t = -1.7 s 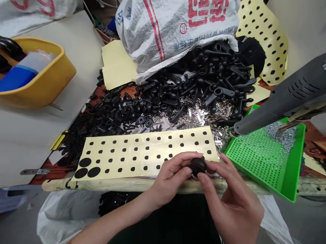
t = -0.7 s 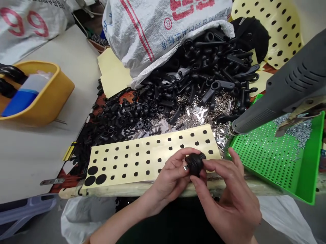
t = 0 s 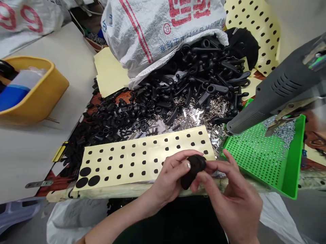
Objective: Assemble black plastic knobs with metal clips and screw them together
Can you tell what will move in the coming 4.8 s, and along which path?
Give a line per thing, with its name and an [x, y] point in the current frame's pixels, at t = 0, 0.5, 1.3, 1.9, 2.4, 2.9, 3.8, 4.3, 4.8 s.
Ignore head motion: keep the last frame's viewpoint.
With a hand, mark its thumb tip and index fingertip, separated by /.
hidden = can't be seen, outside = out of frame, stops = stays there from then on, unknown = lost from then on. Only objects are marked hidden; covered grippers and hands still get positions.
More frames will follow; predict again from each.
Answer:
black plastic crank knob: [195, 165] [188, 162] [178, 167] [181, 172] [185, 169] [189, 169] [187, 169] [191, 173] [191, 170]
gray electric screwdriver: [278, 89] [274, 83] [270, 88] stops
left hand: [193, 162]/[202, 156] [185, 159]/[195, 161] [172, 168]/[180, 156] [175, 171]/[185, 164] [176, 167]/[193, 160] [181, 168]/[195, 158] [181, 163]/[191, 161] [184, 168]/[197, 165] [183, 163]/[197, 163]
right hand: [205, 175]/[211, 170] [254, 112]/[242, 99] [184, 173]/[184, 165] [185, 178]/[187, 178] [187, 173]/[193, 176] [190, 175]/[195, 176] [187, 176]/[194, 177] [193, 178]/[198, 184] [192, 175]/[197, 183]

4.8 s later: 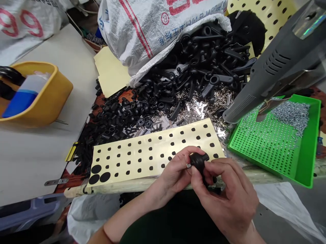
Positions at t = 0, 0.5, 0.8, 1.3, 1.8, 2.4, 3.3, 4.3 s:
black plastic crank knob: [198, 162] [203, 160] [196, 159] [194, 152] [195, 154] [201, 169] [213, 155] [215, 153]
gray electric screwdriver: [270, 71] [270, 71] [270, 71] [270, 71] [270, 71] [325, 122] outside hidden
left hand: [190, 155]/[204, 154] [206, 168]/[210, 151] [197, 163]/[205, 150] [192, 152]/[201, 153] [195, 154]/[200, 155] [198, 177]/[209, 160] [216, 157]/[218, 151] [220, 155]/[218, 148]
right hand: [199, 166]/[205, 174] [207, 165]/[213, 166] [204, 168]/[209, 165] [221, 168]/[223, 171] unknown

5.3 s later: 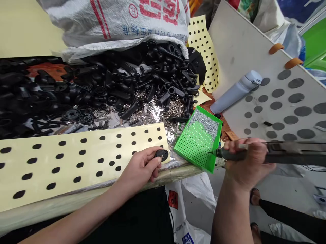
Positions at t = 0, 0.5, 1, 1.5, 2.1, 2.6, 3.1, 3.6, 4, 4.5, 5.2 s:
gray electric screwdriver: [275, 152] [223, 153] [215, 151] [213, 152] [212, 142] [207, 149] [210, 150] [209, 148] [210, 146] [228, 146] [260, 144]
left hand: [165, 158]/[165, 150] [161, 157]/[166, 151] [161, 158]/[165, 156] [161, 159]/[166, 159] [158, 161]/[164, 161] [159, 160]/[164, 156] [160, 159]/[164, 155] [160, 158]/[165, 155] [160, 159]/[163, 160] [159, 159]/[163, 150] [161, 158]/[161, 147]
right hand: [254, 140]/[248, 148] [246, 167]/[211, 154] [217, 163]/[198, 150] [201, 162]/[194, 151] [179, 136]/[184, 143] [204, 176]/[191, 148] [213, 176]/[192, 147] [202, 173]/[188, 147] [173, 150]/[180, 148] [236, 156]/[213, 141] [235, 134]/[234, 143]

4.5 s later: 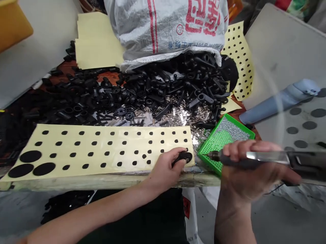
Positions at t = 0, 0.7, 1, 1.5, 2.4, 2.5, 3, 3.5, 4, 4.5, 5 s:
gray electric screwdriver: [273, 160] [313, 166] [309, 166] [292, 173] [309, 173] [310, 173] [315, 170] [302, 164] [312, 169] [259, 173] [225, 158]
right hand: [293, 170]/[254, 152] [278, 149]/[273, 158] [275, 149]/[271, 158] outside/[288, 165] unknown

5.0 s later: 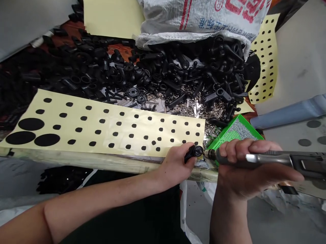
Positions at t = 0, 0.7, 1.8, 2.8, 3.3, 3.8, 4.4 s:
black plastic crank knob: [195, 151] [195, 151] [197, 153] [194, 155] [194, 155] [183, 157] [178, 171]
gray electric screwdriver: [270, 161] [264, 159] [277, 165] [262, 162] [280, 174] [313, 174] [281, 164]
left hand: [193, 158]/[198, 151] [193, 158]/[198, 152] [197, 153]/[201, 152] [192, 161]/[198, 154] [193, 161]/[197, 153] [185, 163]/[189, 146] [176, 164]/[184, 165]
right hand: [302, 177]/[254, 154] [291, 174]/[248, 152] unknown

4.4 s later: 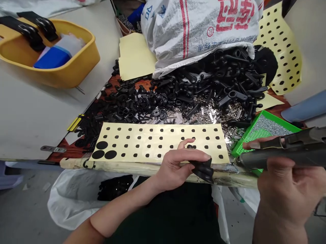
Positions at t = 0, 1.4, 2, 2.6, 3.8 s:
black plastic crank knob: [203, 169] [180, 155] [153, 156] [145, 153] [156, 161]
gray electric screwdriver: [293, 150] [251, 110] stops
left hand: [200, 163]/[207, 164] [182, 169]/[186, 147] [157, 167]/[159, 144] [148, 165]/[147, 141] [154, 171]/[147, 142]
right hand: [268, 153]/[264, 141] [186, 148]/[184, 153] [156, 154]/[152, 152] [153, 156]/[161, 149] [157, 162]/[150, 155]

